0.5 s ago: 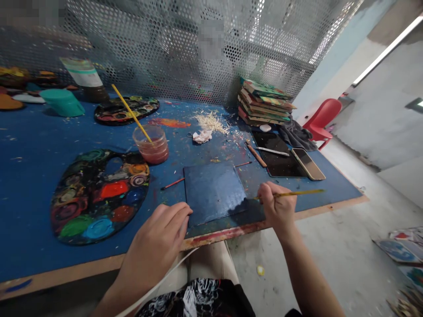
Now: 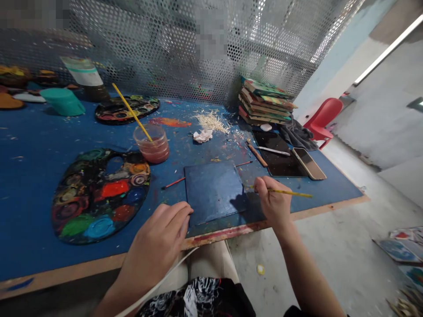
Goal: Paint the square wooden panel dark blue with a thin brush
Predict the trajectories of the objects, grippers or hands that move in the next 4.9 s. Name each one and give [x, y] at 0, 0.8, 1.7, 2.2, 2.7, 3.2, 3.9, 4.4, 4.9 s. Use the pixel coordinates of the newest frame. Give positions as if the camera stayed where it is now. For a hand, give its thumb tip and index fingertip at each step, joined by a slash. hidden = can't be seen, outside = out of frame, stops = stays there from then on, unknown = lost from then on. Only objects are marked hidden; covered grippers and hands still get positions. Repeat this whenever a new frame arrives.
thin yellow paintbrush: [278, 192] [256, 160] [236, 182] [236, 180] [215, 176] [222, 155] [218, 191] [216, 168] [217, 177]
right hand: [259, 179]/[259, 196] [241, 154]/[246, 169] [220, 183]/[237, 200] [207, 187]/[226, 202] [204, 180]/[216, 185] [205, 167]/[216, 179] [199, 187]/[214, 201] [201, 175]/[214, 191] [200, 175]/[215, 191]

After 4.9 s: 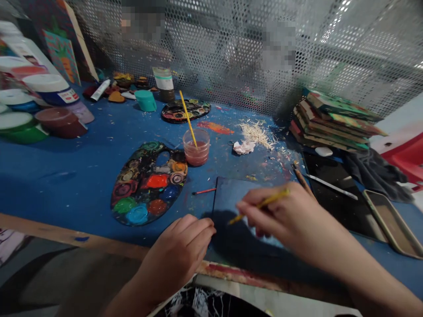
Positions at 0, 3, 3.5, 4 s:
thin yellow paintbrush: [258, 207] [298, 193] [271, 205] [266, 215]
right hand: [239, 197]/[251, 222] [281, 183]/[284, 198] [290, 191]/[267, 203] [278, 206]/[263, 217]

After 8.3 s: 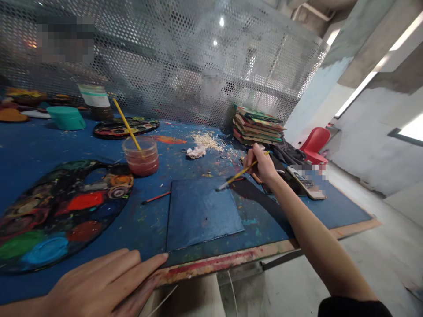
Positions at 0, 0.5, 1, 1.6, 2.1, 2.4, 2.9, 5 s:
thin yellow paintbrush: [243, 172] [252, 171] [249, 163] [138, 178] [96, 188] [97, 185] [101, 192] [256, 171]
right hand: [256, 142]/[252, 165] [264, 138]/[258, 161] [264, 138]/[257, 158] [127, 161]/[149, 177] [72, 186]/[103, 203] [66, 187]/[97, 207] [79, 185]/[109, 204] [258, 162]/[257, 173]

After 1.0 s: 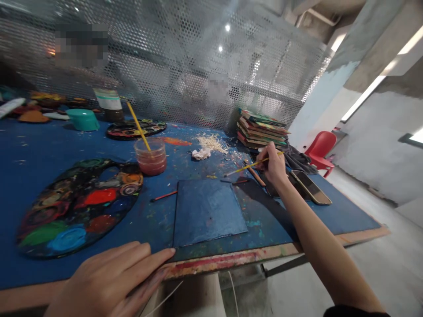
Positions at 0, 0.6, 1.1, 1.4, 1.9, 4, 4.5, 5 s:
thin yellow paintbrush: [254, 165] [153, 174] [116, 183] [117, 179] [121, 186] [260, 172] [260, 178] [257, 169]
left hand: [158, 271]/[173, 253] [164, 280]/[173, 268] [169, 285]/[168, 276] stops
right hand: [269, 141]/[262, 160] [145, 159]/[162, 174] [97, 179]/[121, 197] [92, 180]/[116, 200] [103, 179]/[126, 198] [263, 163]/[262, 174] [261, 163]/[260, 175] [246, 166]/[251, 177]

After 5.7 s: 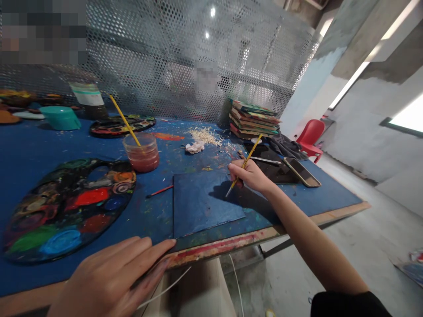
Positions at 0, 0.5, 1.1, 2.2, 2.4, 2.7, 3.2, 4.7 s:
thin yellow paintbrush: [244, 166] [238, 170] [239, 214] [227, 194] [158, 212] [147, 202] [147, 203] [250, 188]
left hand: [158, 266]/[170, 246] [164, 263]/[174, 246] [165, 263]/[175, 250] [168, 265]/[176, 254] [169, 269]/[169, 267] [168, 270]/[169, 265] [169, 272]/[169, 267] [162, 265]/[176, 250]
right hand: [227, 163]/[234, 177] [209, 183]/[226, 193] [208, 211]/[225, 232] [187, 191]/[197, 213] [103, 206]/[112, 216] [106, 202]/[114, 213] [114, 202]/[118, 214] [224, 182]/[233, 200]

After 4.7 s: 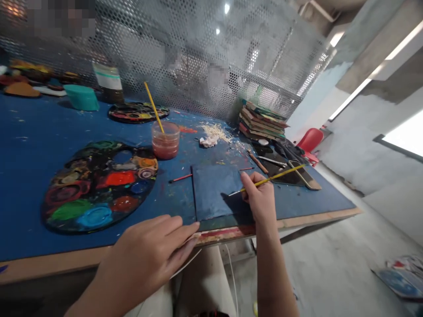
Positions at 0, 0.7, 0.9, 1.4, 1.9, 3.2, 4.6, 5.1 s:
thin yellow paintbrush: [266, 180] [263, 184] [265, 184] [266, 187] [271, 185] [290, 212] [290, 163] [284, 150]
square wooden panel: [219, 189] [219, 189] [219, 189] [219, 189] [219, 189] [219, 189] [226, 150] [224, 145]
left hand: [191, 238]/[199, 228] [193, 236]/[199, 228] [192, 237]/[198, 228] [193, 238]/[199, 228] [193, 239]/[199, 229] [191, 237]/[196, 229] [201, 138]/[199, 128] [204, 126]/[202, 122]
right hand: [242, 173]/[248, 191] [236, 177]/[245, 197] [237, 177]/[246, 198] [237, 178]/[245, 198] [237, 178]/[244, 198] [262, 182]/[260, 183] [272, 145]/[269, 141] [265, 133]/[260, 131]

